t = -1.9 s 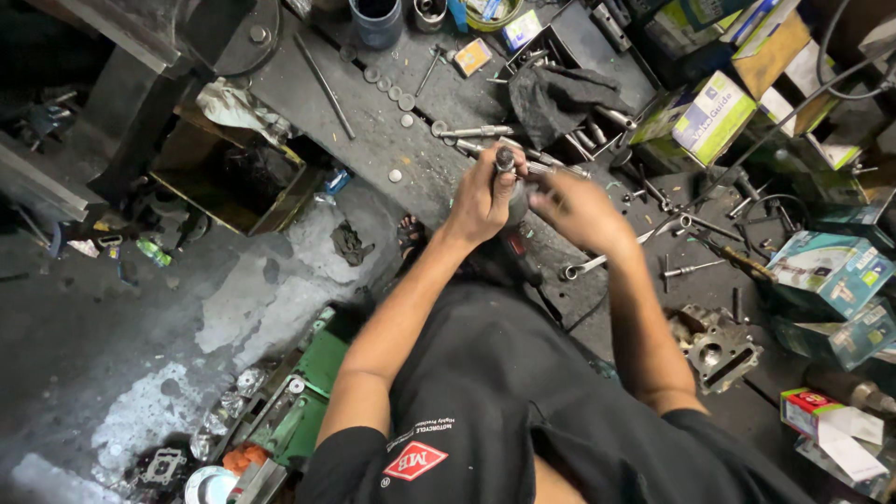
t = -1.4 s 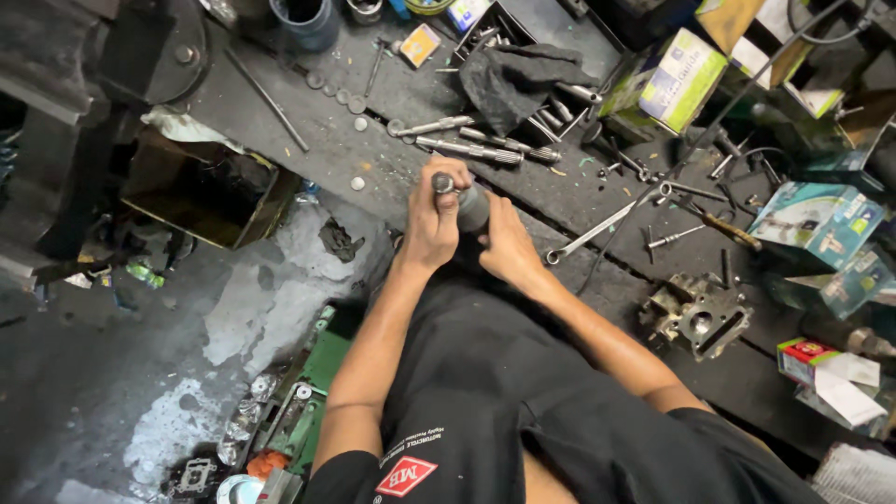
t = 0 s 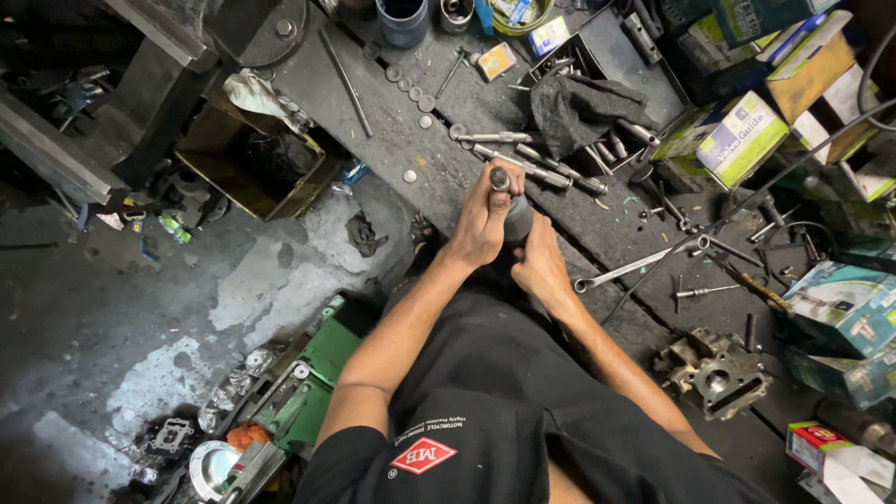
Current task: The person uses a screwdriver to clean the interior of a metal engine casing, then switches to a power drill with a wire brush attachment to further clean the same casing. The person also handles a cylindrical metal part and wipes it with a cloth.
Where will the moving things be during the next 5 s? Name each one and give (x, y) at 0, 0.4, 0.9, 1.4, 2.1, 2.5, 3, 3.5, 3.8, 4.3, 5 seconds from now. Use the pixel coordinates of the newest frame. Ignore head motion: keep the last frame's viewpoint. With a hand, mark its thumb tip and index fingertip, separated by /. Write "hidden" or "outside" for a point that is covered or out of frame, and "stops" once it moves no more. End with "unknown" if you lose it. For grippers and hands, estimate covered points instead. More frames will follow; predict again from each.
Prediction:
grey electric drill with bit: (517, 218) (517, 218) (518, 217) (519, 220) (520, 222) (522, 225) (508, 226) (507, 223) (499, 227) (499, 216) (492, 227)
T-shaped metal chuck key: (672, 209) (672, 209) (672, 209) (672, 209) (672, 209) (672, 209) (672, 198) (580, 202) (531, 188) (531, 180) (511, 178)
left hand: (503, 195)/(514, 187) (505, 194)/(514, 187) (508, 193)/(517, 184) (517, 193)/(518, 177) (532, 174)/(522, 186) (525, 171)/(517, 183) (519, 194)/(505, 173) (507, 201)/(489, 169) (500, 196)/(489, 166) (526, 214)/(502, 159) (516, 197)/(468, 129)
right hand: (520, 254)/(525, 209) (520, 255)/(525, 211) (520, 255)/(525, 210) (522, 255)/(527, 208) (523, 257)/(532, 206) (574, 224)/(572, 193) (649, 200)/(659, 196) (585, 201)/(589, 196) (520, 193)/(527, 190) (517, 180)/(523, 180) (535, 67)/(522, 40)

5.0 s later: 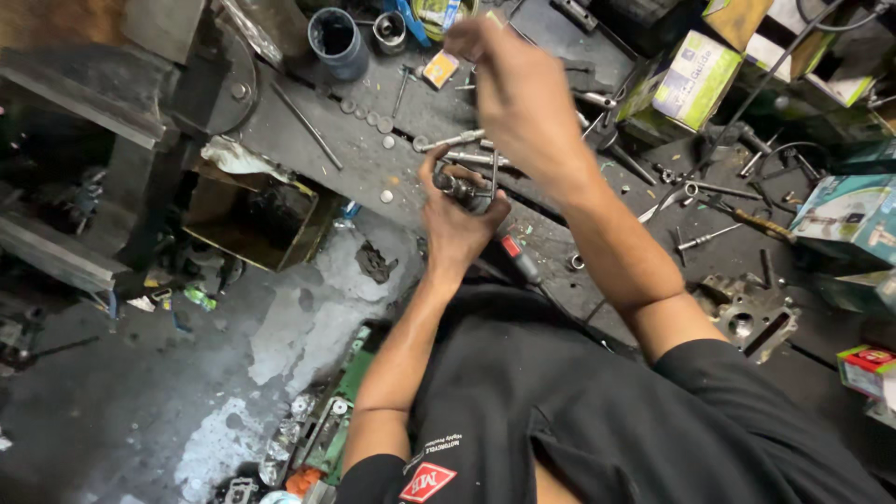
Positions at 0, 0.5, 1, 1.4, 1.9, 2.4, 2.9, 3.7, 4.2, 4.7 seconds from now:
grey electric drill with bit: (487, 228) (490, 229) (487, 218) (487, 217) (490, 213) (493, 214) (497, 218) (498, 212) (494, 223) (492, 216)
T-shaped metal chuck key: (491, 179) (492, 186) (493, 205) (497, 183) (501, 181) (506, 182) (511, 183) (515, 179) (509, 188) (514, 143)
left hand: (503, 194)/(442, 141) (504, 200)/(444, 140) (504, 210)/(424, 142) (508, 205)/(432, 140) (508, 199)/(433, 138) (513, 206)/(438, 143) (516, 200)/(451, 142) (517, 203)/(438, 134) (512, 205)/(443, 139) (503, 211)/(442, 151)
right hand: (488, 70)/(470, 48) (487, 102)/(471, 69) (455, 128)/(448, 116) (575, 103)/(525, 98) (536, 72)/(539, 64) (459, 118)/(459, 124) (511, 97)/(501, 94) (488, 108)/(487, 119) (607, 98)/(587, 85) (443, 136)/(456, 141)

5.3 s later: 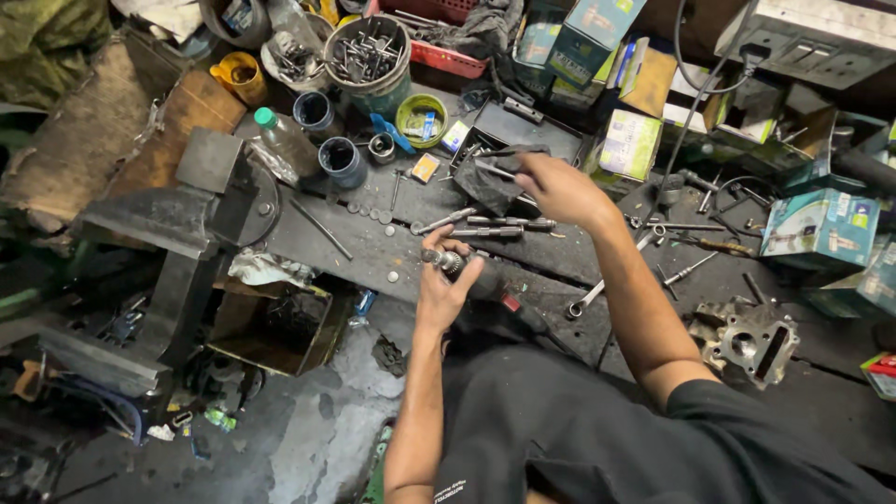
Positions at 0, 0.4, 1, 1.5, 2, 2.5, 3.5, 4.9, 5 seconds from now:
grey electric drill with bit: (483, 281) (495, 291) (515, 286) (543, 357) outside outside outside (640, 453) (632, 454)
metal engine casing (cylinder head): (743, 340) (743, 340) (743, 340) (743, 340) (743, 340) (814, 448) (774, 407) (542, 325) (542, 325)
left hand: (478, 263)/(451, 228) (486, 277)/(479, 247) (535, 250)/(540, 252) (566, 265)/(587, 308) outside outside/(874, 465) (816, 425)/(793, 355) (500, 275)/(510, 269) (515, 271)/(532, 269)
right hand: (521, 181)/(521, 165) (535, 285)/(537, 273) (521, 353)/(528, 335) (546, 448)/(540, 397) outside outside outside outside/(673, 446) outside/(672, 451)

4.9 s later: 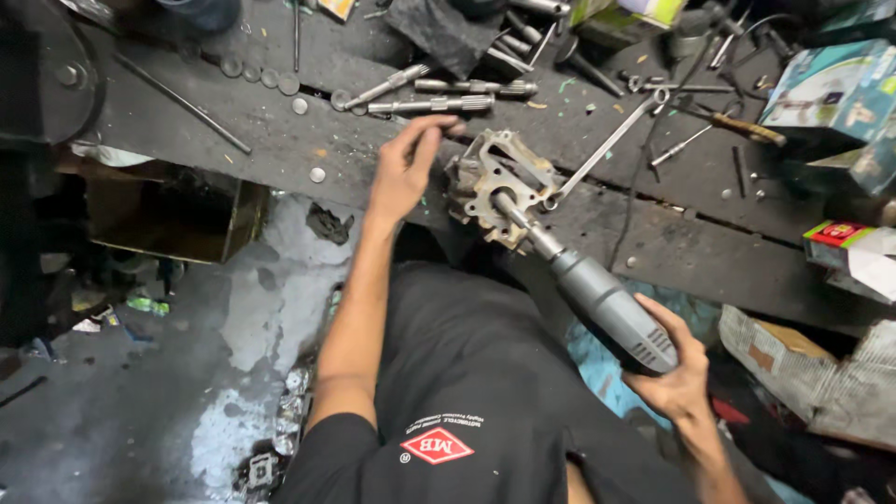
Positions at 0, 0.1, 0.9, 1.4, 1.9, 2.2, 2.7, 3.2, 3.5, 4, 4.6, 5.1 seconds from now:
grey electric drill with bit: (609, 308) (602, 312) (605, 261) (602, 216) (579, 189) (580, 263) (653, 270) (653, 248) (642, 206) (594, 285) (645, 181) (589, 151)
metal engine casing (cylinder head): (501, 189) (501, 189) (503, 187) (510, 194) (509, 187) (495, 172) (487, 169) (506, 177) (506, 171) (507, 171) (489, 156) (485, 160)
left hand: (437, 133)/(451, 120) (457, 124)/(479, 116) (487, 120)/(505, 118) (482, 129)/(497, 128) (473, 127)/(487, 122) (450, 125)/(466, 114) (426, 147)/(439, 136) (507, 134)/(508, 119) (510, 130)/(514, 122) (506, 128)/(508, 119) (477, 97)/(487, 108) (462, 88)/(477, 98)
right hand: (625, 364)/(644, 299) (629, 377)/(644, 307) (651, 316)/(632, 225) (691, 246)/(621, 170) (650, 205)/(584, 145) (653, 301)/(607, 218) (669, 326)/(671, 267) (696, 310)/(680, 230) (702, 261)/(659, 174) (641, 350)/(622, 254) (695, 238)/(670, 187) (680, 175)/(628, 131)

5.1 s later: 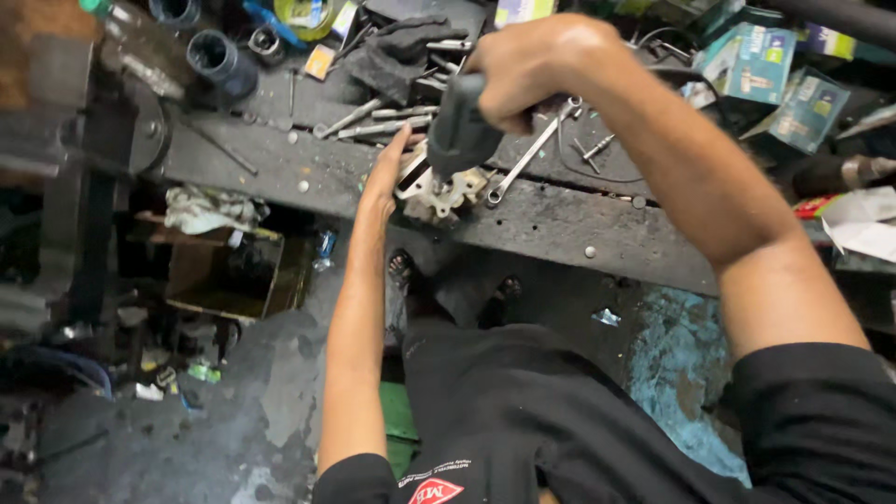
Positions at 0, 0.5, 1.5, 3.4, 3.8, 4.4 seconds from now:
grey electric drill with bit: (462, 126) (516, 138) (595, 114) (577, 176) (556, 221) (523, 292)
metal engine casing (cylinder head): (440, 186) (464, 209) (465, 190) (477, 210) (468, 216) (473, 219)
left hand: (405, 129)/(426, 140) (434, 159)/(438, 154) (474, 151)/(474, 152) (456, 176)/(461, 177) (452, 176)/(458, 175) (447, 183)/(453, 182)
right hand: (531, 124)/(498, 109) (560, 150)/(549, 140) (578, 147)/(571, 138) (637, 203)/(600, 174) unknown

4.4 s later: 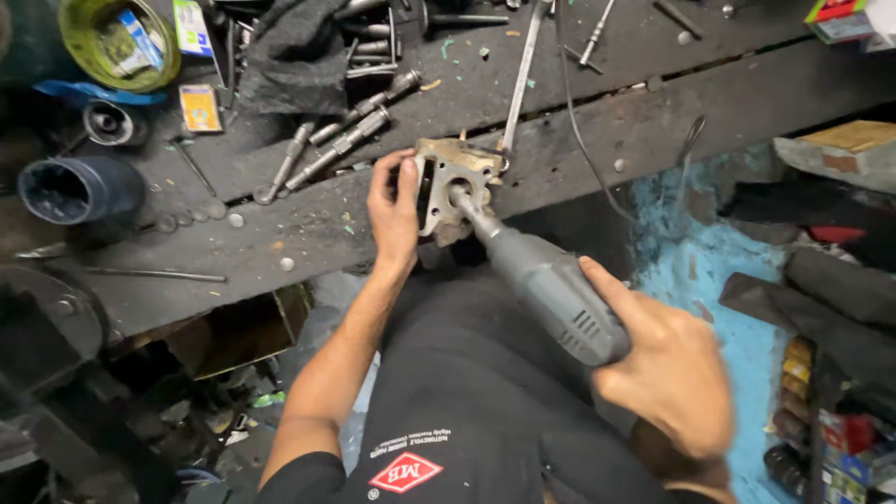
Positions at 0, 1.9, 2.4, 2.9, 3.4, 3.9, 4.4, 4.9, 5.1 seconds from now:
grey electric drill with bit: (553, 291) (432, 147) (498, 289) (595, 88) (376, 184) (504, 284) (622, 136) (500, 223) (427, 275)
metal engine casing (cylinder head): (455, 189) (469, 181) (468, 165) (466, 170) (475, 201) (479, 160) (474, 158) (481, 166) (468, 142)
left hand: (408, 163)/(413, 153) (446, 215)/(418, 133) (452, 217)/(414, 129) (446, 215)/(420, 127) (446, 204)/(433, 140) (455, 210)/(427, 117) (456, 205)/(430, 113) (453, 203)/(437, 121) (456, 184)/(434, 117)
right hand: (605, 348)/(591, 248) (503, 151)/(505, 94) (541, 364)/(519, 251) (697, 129)/(658, 95) (454, 211)/(466, 147) (543, 352)/(522, 245) (684, 189)/(662, 140) unknown

